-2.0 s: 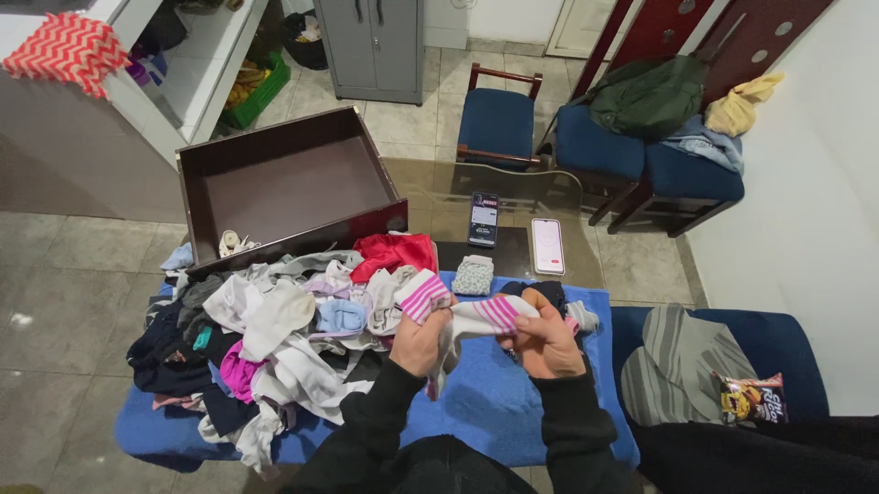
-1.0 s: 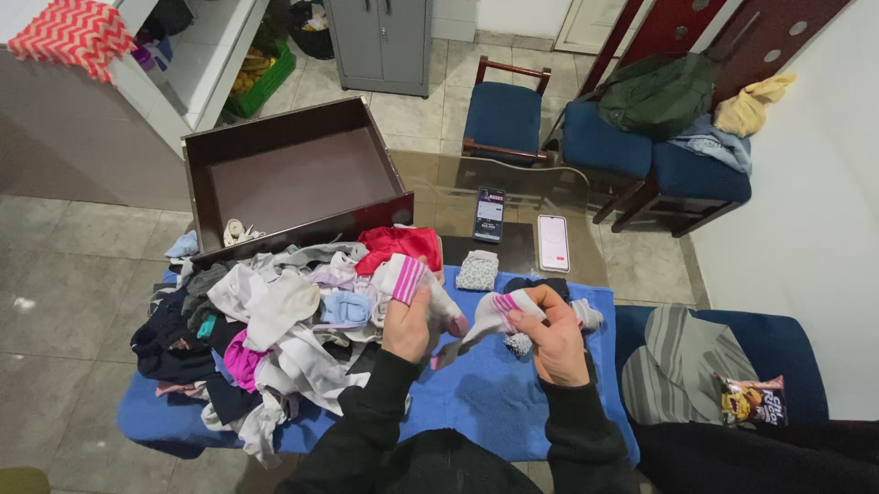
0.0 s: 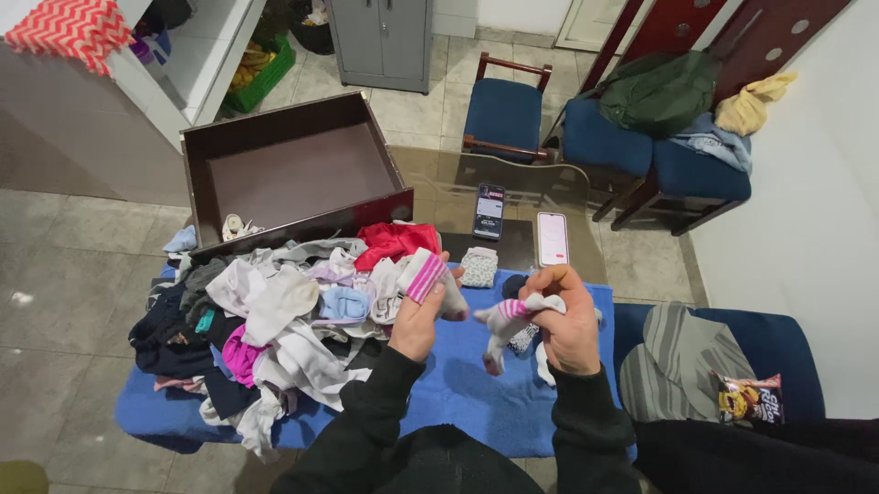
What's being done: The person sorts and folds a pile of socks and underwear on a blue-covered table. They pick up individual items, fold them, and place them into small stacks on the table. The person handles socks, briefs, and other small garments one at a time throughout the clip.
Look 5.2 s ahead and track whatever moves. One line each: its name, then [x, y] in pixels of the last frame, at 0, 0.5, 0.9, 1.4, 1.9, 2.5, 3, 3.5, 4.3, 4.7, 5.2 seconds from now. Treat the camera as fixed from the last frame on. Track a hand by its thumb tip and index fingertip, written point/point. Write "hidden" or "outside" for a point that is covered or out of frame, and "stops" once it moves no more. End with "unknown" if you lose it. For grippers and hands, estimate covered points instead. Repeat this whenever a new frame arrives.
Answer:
white sock with pink stripes: [429, 280] [465, 318] [438, 291] [432, 289] [431, 276] [473, 293] [481, 299] [489, 299] [481, 317] [471, 316] [481, 317]
white sock with pink stripes: [508, 318] [520, 310] [522, 303] [502, 294] [521, 293] [499, 299] [504, 302] [502, 304] [486, 317] [475, 319] [483, 318]
left hand: [440, 285]/[443, 254] [466, 329]/[470, 335] [449, 305]/[451, 306] [432, 302]/[432, 304] [442, 284]/[449, 284] [485, 310]/[488, 302] [489, 308]/[487, 270] [490, 309]/[483, 299] [462, 297]/[461, 306] [447, 287]/[448, 297] [472, 280]/[471, 291]
right hand: [522, 311]/[543, 288] [557, 307]/[570, 291] [576, 308]/[587, 314] [541, 298]/[557, 283] [541, 284]/[558, 287] [485, 300]/[497, 287] [477, 306]/[495, 283] [484, 309]/[503, 280] [505, 334]/[498, 282] [502, 326]/[493, 298] [500, 335]/[501, 325]

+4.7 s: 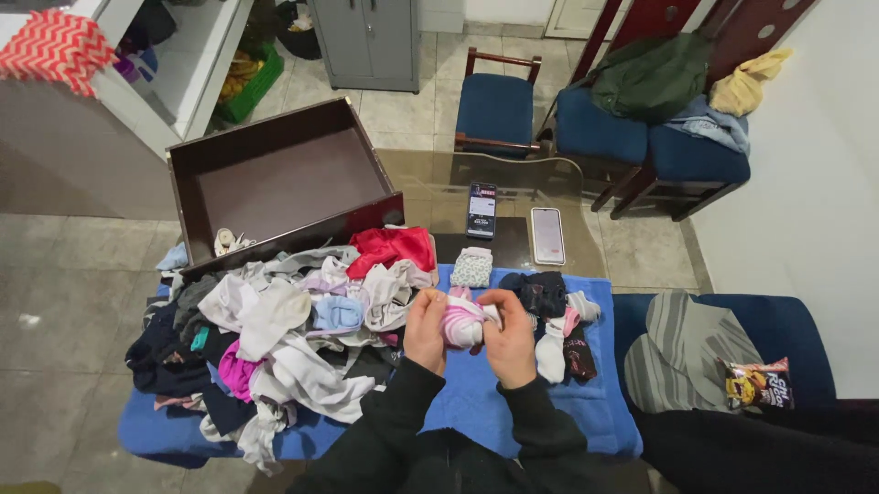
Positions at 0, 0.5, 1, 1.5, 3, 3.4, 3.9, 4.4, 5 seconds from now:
white sock with pink stripes: [463, 321] [472, 322] [466, 329] [468, 345] [525, 324] [553, 313] [546, 320] [558, 321] [558, 321]
white sock with pink stripes: [467, 324] [474, 324] [468, 333] [468, 349] [524, 327] [552, 316] [544, 323] [556, 324] [556, 324]
left hand: [440, 292]/[441, 301] [462, 285]/[463, 295] [443, 287]/[446, 295] [467, 292]/[465, 298] [511, 329]/[519, 311] [522, 320]/[528, 311] [526, 315]/[526, 308] [496, 314]/[494, 304] [418, 326]/[420, 312]
right hand: [496, 329]/[485, 301] [493, 339]/[494, 329] [476, 312]/[477, 319] [486, 323]/[470, 316] [509, 336]/[534, 303] [543, 329]/[556, 304] [536, 347]/[546, 322] [494, 323]/[491, 313] [423, 335]/[418, 328]

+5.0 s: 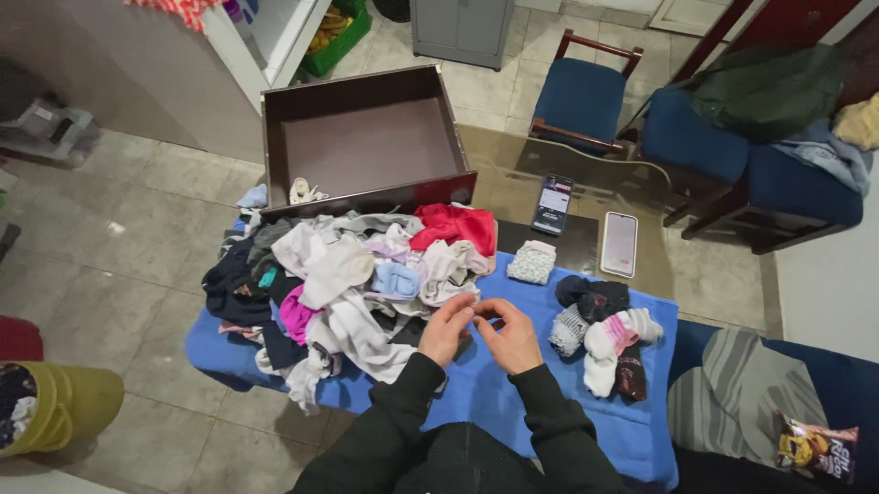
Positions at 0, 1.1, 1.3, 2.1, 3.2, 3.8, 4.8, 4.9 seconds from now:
small light blue garment: [396, 280] [406, 296] [398, 294] [393, 293] [373, 280] hidden [326, 279] [326, 279]
off-white strappy garment: [449, 272] [448, 288] [450, 292] [444, 312] [446, 308] hidden [396, 283] [396, 283]
left hand: [471, 310]/[473, 296] [417, 294]/[415, 279] [410, 298]/[402, 281] [411, 303]/[403, 286] [388, 291]/[373, 270] [406, 304]/[401, 298] [350, 282]/[346, 266] [348, 283]/[347, 271]
right hand: [476, 321]/[473, 312] [435, 318]/[438, 314] [445, 315]/[445, 309] [437, 281]/[438, 272] [455, 293]/[454, 277] [361, 277]/[357, 249] [391, 280]/[384, 261] [402, 273]/[393, 267]

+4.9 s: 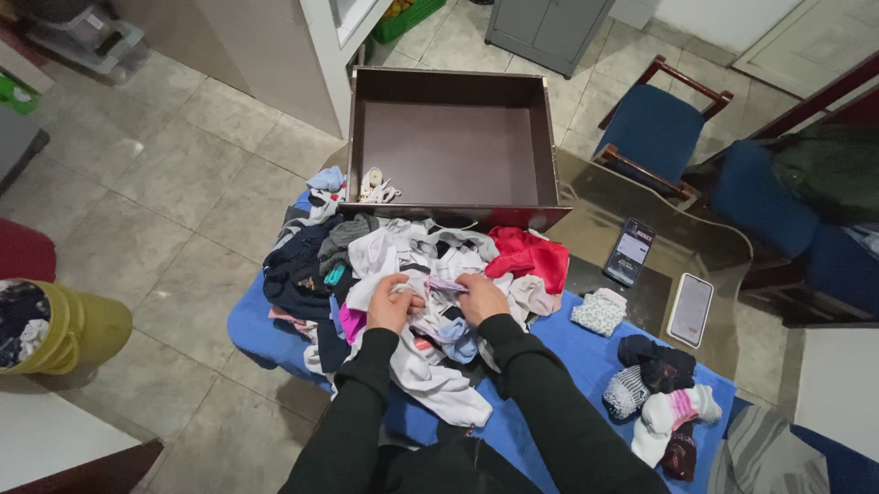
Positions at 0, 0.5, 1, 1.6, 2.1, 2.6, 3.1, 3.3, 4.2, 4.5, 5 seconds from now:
white and cream sock: [402, 288] [377, 292] [378, 292] [379, 290] [378, 291] [384, 289] [384, 297] [382, 293] [378, 275] [387, 276] [394, 274]
long white garment: [434, 383] [434, 383] [434, 383] [434, 383] [434, 383] [434, 383] [434, 383] [423, 384] [419, 369] stops
sock with coral patch: [423, 346] [423, 346] [423, 346] [423, 346] [423, 346] [423, 346] [421, 343] [427, 329] [464, 326] [457, 342] [457, 342]
left hand: [410, 295]/[410, 281] [378, 296]/[381, 296] [382, 295]/[384, 296] [386, 295]/[387, 294] [385, 294]/[385, 291] [404, 304]/[393, 284] [399, 320]/[391, 321] [401, 330]/[385, 308] [376, 318]/[378, 293] [385, 325]/[392, 295] [395, 322]/[396, 281]
right hand: [464, 293]/[453, 283] [484, 287]/[491, 272] [424, 319]/[431, 295] [464, 323]/[461, 318] [451, 323]/[457, 322] [463, 328]/[466, 324] [423, 357]/[418, 336] [438, 326]/[439, 316] [481, 324]/[477, 313] [504, 323]/[500, 311] [505, 357]/[518, 339]

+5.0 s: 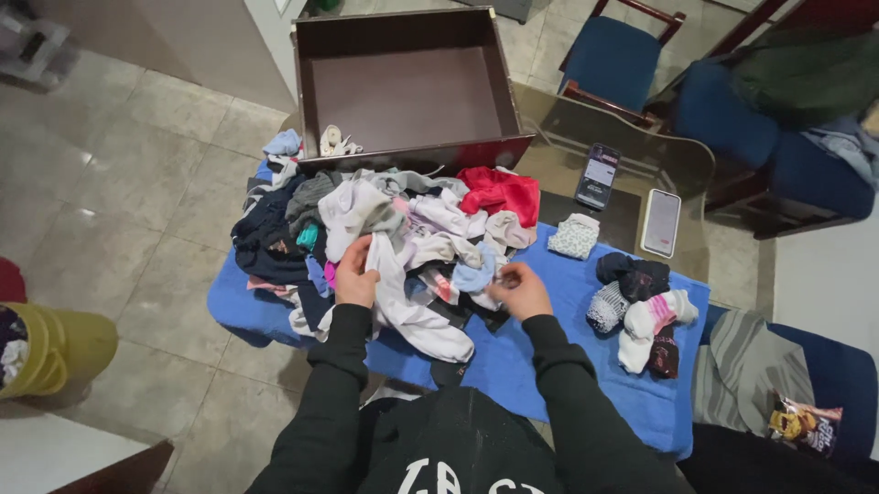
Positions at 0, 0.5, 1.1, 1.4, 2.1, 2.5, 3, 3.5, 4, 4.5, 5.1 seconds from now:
white bralette with thin straps: [439, 218] [439, 218] [439, 218] [439, 218] [439, 218] [434, 215] [429, 222] [429, 226] [502, 245] [548, 279] [579, 313]
small light blue garment: [474, 272] [469, 274] [447, 283] [440, 289] [441, 290] [452, 290] stops
long white garment: [412, 314] [382, 307] stops
left hand: [376, 275]/[371, 234] [393, 269]/[389, 252] [435, 281]/[445, 251] [429, 281]/[437, 272] [434, 265]/[432, 272] [434, 266]/[434, 273] [431, 241]/[425, 250] [441, 260]/[432, 275] [490, 254]/[504, 257] [531, 273]/[535, 268] [561, 289]/[565, 276]
right hand: [488, 292]/[499, 274] [468, 286]/[484, 270] [470, 315]/[468, 304] [501, 283]/[500, 268] [484, 243]/[480, 222] [459, 222]/[456, 190] [446, 255]/[430, 237] [442, 233]/[454, 214] [508, 251]/[512, 216] [561, 295]/[586, 266] [617, 354]/[617, 345]

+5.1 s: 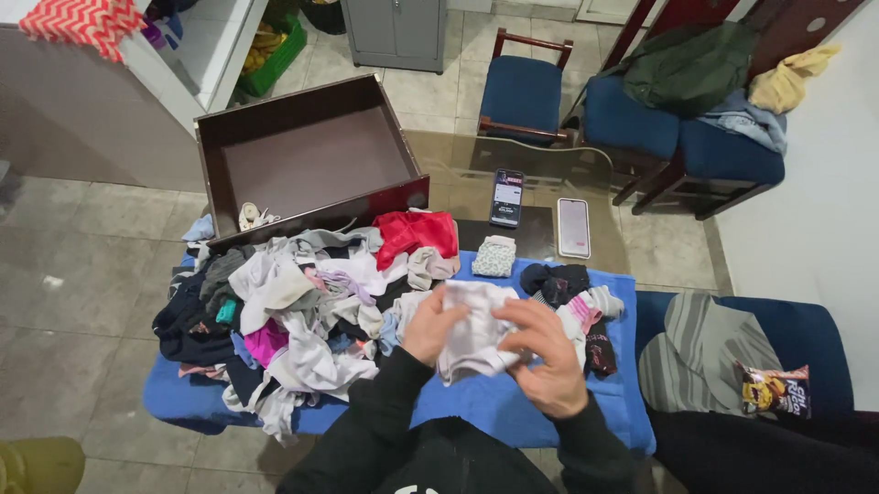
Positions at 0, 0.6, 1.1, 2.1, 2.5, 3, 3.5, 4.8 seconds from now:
white bralette with thin straps: [475, 329] [479, 327] [498, 338] [486, 328] [501, 330] [501, 316] [497, 331] [480, 361]
left hand: [467, 309]/[471, 296] [464, 304]/[475, 295] [502, 331]/[501, 313] [481, 317]/[502, 308] [483, 324]/[488, 302] [431, 293]/[429, 286] [433, 282]/[450, 282] [446, 356]/[436, 346]
right hand: [506, 361]/[500, 352] [525, 361]/[517, 343] [502, 305]/[511, 296] [505, 348]/[507, 289] [539, 320]/[541, 314] [581, 315]/[562, 291] [577, 317]/[559, 330] [536, 380]/[540, 364]

